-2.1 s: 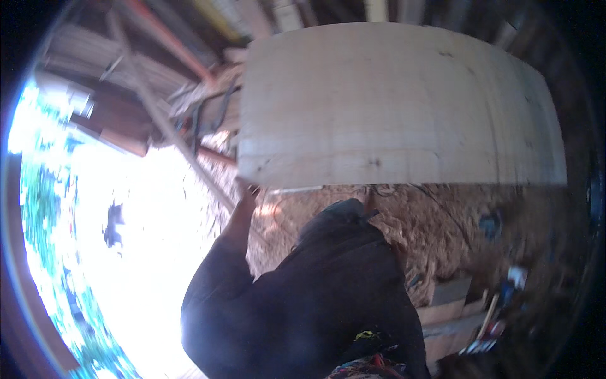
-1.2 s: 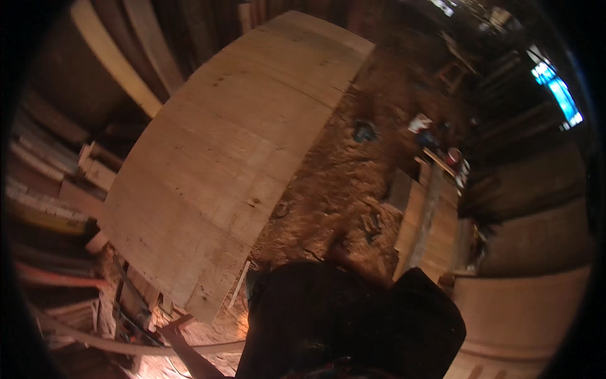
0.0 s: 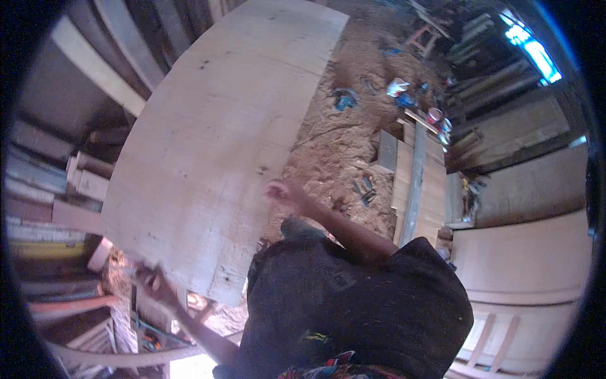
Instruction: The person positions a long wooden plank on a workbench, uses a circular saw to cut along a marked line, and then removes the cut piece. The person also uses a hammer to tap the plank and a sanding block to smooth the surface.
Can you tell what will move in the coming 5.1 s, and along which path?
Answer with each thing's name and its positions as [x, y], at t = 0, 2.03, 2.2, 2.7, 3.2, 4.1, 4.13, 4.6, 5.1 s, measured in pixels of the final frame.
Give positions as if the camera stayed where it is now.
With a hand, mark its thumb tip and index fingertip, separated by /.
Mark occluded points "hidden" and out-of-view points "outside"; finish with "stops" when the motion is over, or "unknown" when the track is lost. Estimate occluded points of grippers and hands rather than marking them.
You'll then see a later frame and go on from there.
metal try square with red handle: [135, 271] [323, 65] [348, 38] [316, 22] [273, 53] [230, 63] [231, 48] [221, 131] [232, 34]
left hand: [157, 269]/[148, 269] [264, 88]/[258, 85] [254, 105]/[250, 103] [289, 92]/[274, 88] [288, 101]/[269, 100] [324, 114]/[317, 115] [328, 126]/[321, 128] [313, 176]/[307, 181] [373, 208]/[372, 206]
right hand: [266, 200]/[265, 190] [336, 66]/[335, 68] [338, 39]/[340, 43] [314, 29]/[314, 32] [275, 53]/[271, 56] [246, 57]/[245, 59] [243, 47]/[243, 49] [240, 130]/[236, 131] [227, 49]/[231, 48]

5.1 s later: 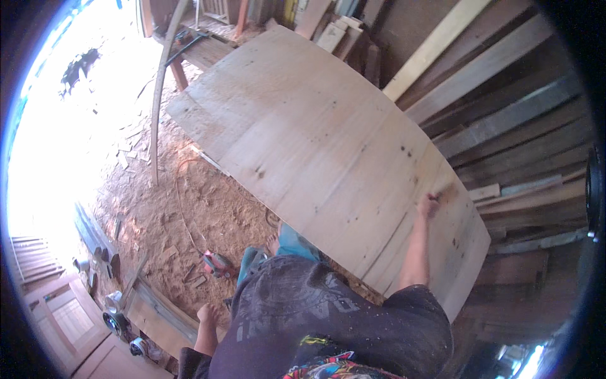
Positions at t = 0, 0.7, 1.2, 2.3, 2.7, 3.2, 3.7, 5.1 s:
metal try square with red handle: [438, 193] [224, 152] [219, 106] [203, 43] [200, 49] stops
left hand: [206, 300]/[209, 300] [180, 235]/[183, 235] [158, 237]/[165, 238] [134, 206]/[141, 208] [135, 203]/[140, 204] [119, 155]/[124, 158] [133, 174]/[137, 175] [144, 147]/[148, 151]
right hand: [422, 187]/[423, 193] [219, 159]/[217, 159] [225, 115]/[224, 114] [205, 56]/[206, 58] [212, 88]/[213, 93] [232, 114]/[234, 121] [246, 115]/[250, 122] [250, 121]/[255, 125]

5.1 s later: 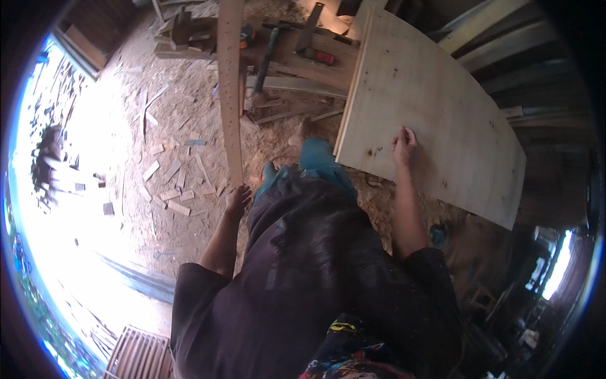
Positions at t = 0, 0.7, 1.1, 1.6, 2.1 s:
left hand: [241, 184]/[244, 183] [241, 189]/[242, 186] [263, 170]/[267, 168] [378, 167]/[376, 172] [389, 164]/[383, 162]
right hand: [399, 125]/[399, 125] [389, 125]/[387, 126] [370, 134]/[371, 134] [402, 245]/[400, 245] [420, 219]/[415, 218]

